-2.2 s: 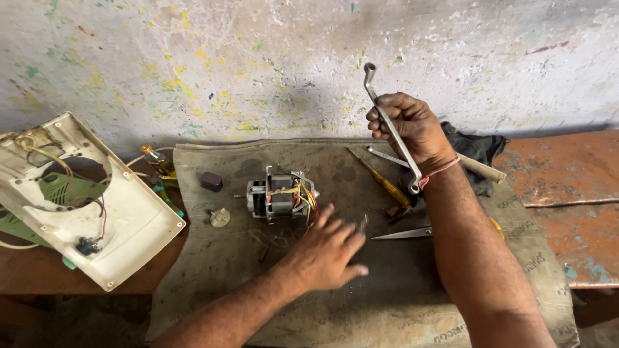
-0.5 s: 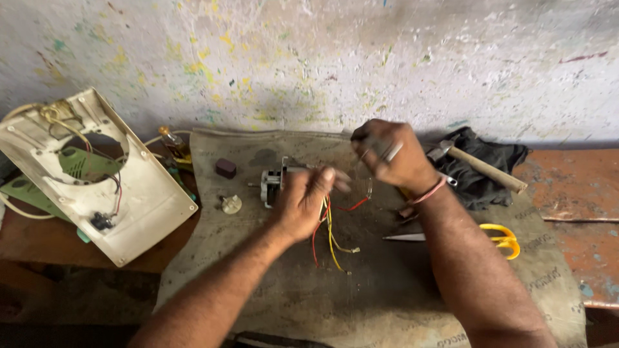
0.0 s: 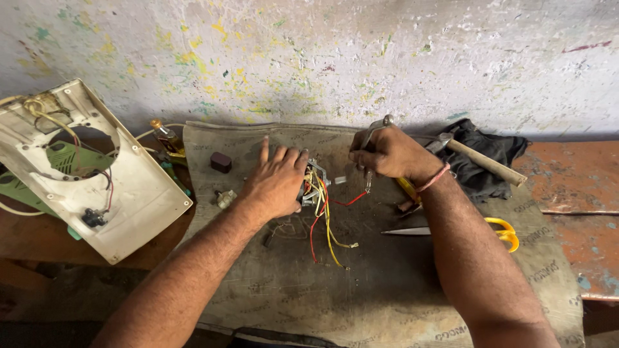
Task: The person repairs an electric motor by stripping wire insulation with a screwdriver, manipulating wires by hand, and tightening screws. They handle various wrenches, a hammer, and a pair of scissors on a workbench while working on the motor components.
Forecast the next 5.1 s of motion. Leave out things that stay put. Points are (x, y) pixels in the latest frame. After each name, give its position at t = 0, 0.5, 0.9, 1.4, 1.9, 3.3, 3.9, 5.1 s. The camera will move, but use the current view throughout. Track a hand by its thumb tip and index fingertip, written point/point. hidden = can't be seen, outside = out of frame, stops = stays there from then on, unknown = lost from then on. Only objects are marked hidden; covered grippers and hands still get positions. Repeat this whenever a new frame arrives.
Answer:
large offset ring wrench: (370, 147) (378, 153) (376, 152) (360, 171) (372, 192) (361, 158) (361, 152) (356, 140)
right hand: (356, 157)/(355, 157) (361, 169)/(358, 170) (359, 169)/(358, 170) (357, 189)/(351, 186) (367, 201)/(367, 198) (343, 139)/(353, 161) (346, 134)/(349, 160) (338, 144)/(349, 155)

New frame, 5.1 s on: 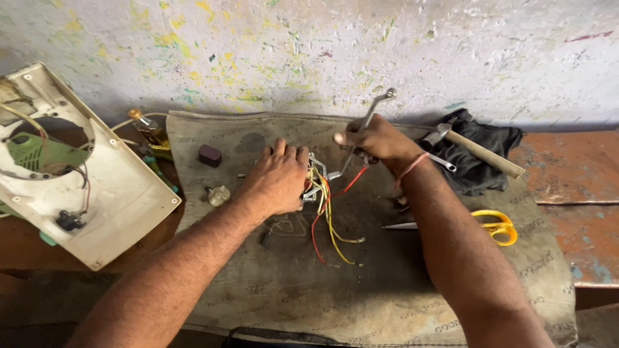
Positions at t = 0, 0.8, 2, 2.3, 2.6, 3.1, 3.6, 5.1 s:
electric motor with coloured wires: (298, 178) (298, 178) (301, 178) (295, 177) (289, 179) (286, 177) stops
large offset ring wrench: (361, 133) (358, 127) (363, 128) (375, 116) (454, 131) (482, 167) stops
slim ring wrench: (427, 155) (427, 155) (427, 155) (427, 155) (427, 155) (427, 155) (419, 149) (409, 114)
left hand: (294, 200)/(298, 153) (297, 205)/(297, 149) (302, 206)/(302, 146) (276, 147)/(264, 121) (242, 171)/(238, 164) (247, 175)/(243, 177) (243, 168)/(243, 183) (242, 175)/(244, 170)
right hand: (337, 136)/(348, 147) (352, 127)/(349, 150) (348, 128)/(346, 149) (366, 110)/(362, 128) (431, 126)/(438, 122) (385, 115)/(400, 108) (381, 138)/(397, 124) (400, 116)/(405, 109)

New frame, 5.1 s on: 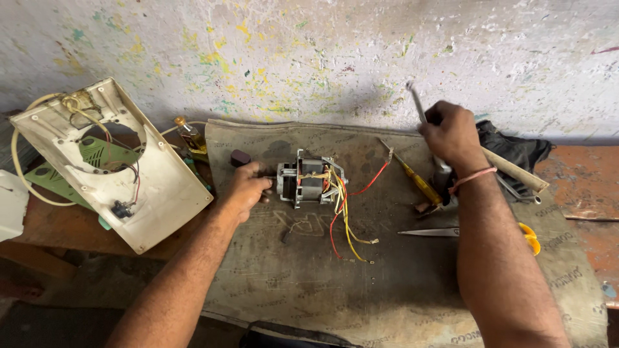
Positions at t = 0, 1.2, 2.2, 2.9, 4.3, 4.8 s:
large offset ring wrench: (505, 184) (505, 184) (505, 184) hidden (383, 128) (373, 116)
slim ring wrench: (424, 122) (399, 130) (375, 140) (451, 167) (446, 171) (446, 171)
left hand: (270, 178)/(272, 173) (271, 170)/(273, 178) (320, 210)/(318, 155) stops
right hand: (422, 126)/(428, 120) (394, 118)/(386, 131) (369, 127)/(365, 136) (446, 151)/(455, 144) (383, 121)/(388, 118) (372, 135)/(375, 112)

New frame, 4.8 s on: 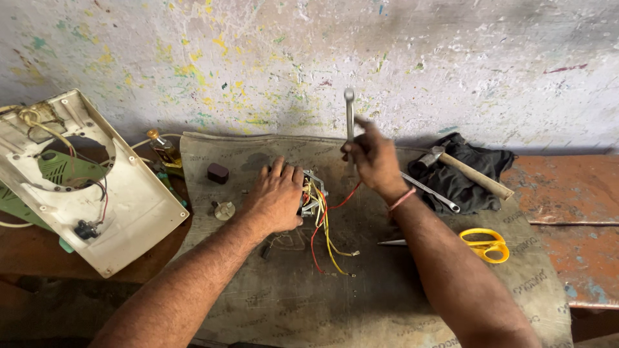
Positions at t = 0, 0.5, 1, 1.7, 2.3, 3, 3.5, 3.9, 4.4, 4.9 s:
large offset ring wrench: (350, 130) (357, 132) (363, 131) (362, 150) (352, 148) (345, 150) (357, 155) (361, 155) (431, 157) (420, 168)
left hand: (298, 222)/(296, 168) (298, 219)/(297, 168) (298, 222)/(296, 169) (298, 219)/(297, 169) (298, 220)/(296, 169) (296, 221)/(294, 169) (294, 218)/(293, 169) (295, 218)/(293, 171) (317, 189)/(310, 153) (332, 187)/(336, 181)
right hand: (349, 148)/(351, 125) (360, 145)/(354, 138) (362, 138)/(363, 119) (366, 127)/(354, 145) (357, 122)/(346, 142) (347, 120)/(343, 142) (349, 137)/(353, 159) (354, 140)/(354, 165) (401, 153)/(417, 148) (407, 165)/(406, 159)

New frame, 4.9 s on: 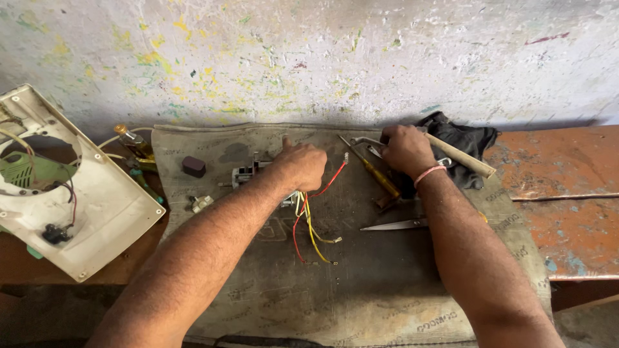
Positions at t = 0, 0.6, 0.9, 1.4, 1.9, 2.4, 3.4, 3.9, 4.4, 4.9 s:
left hand: (309, 175)/(313, 170) (308, 177)/(313, 170) (313, 183)/(314, 171) (318, 185)/(315, 180) (318, 189)/(314, 179) (315, 183)/(313, 171) (313, 185)/(310, 181) (317, 182)/(315, 175) (223, 183)/(220, 183) (225, 173)/(223, 192)
right hand: (386, 148)/(385, 143) (382, 150)/(385, 143) (381, 150)/(384, 144) (384, 149)/(384, 143) (379, 151)/(383, 143) (377, 152)/(383, 145) (377, 151)/(382, 142) (374, 153)/(382, 143) (384, 149)/(382, 143) (380, 152)/(384, 143)

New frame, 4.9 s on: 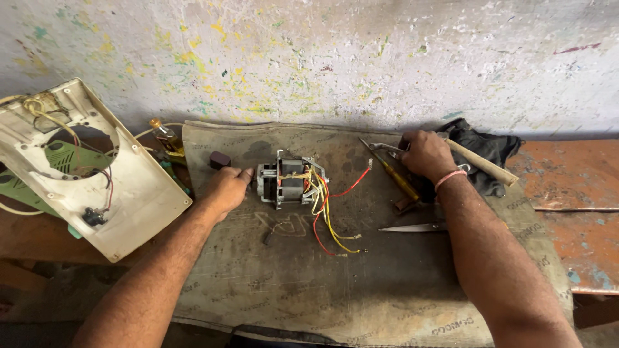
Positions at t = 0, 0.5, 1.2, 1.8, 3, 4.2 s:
left hand: (251, 169)/(247, 188) (253, 180)/(254, 173) (300, 167)/(299, 150) (298, 168)/(296, 155) (333, 181)/(329, 175) (333, 179)/(331, 172)
right hand: (402, 156)/(405, 147) (399, 153)/(403, 145) (334, 189)/(327, 179) (335, 188)/(336, 182) (343, 181)/(338, 172) (374, 159)/(380, 149)

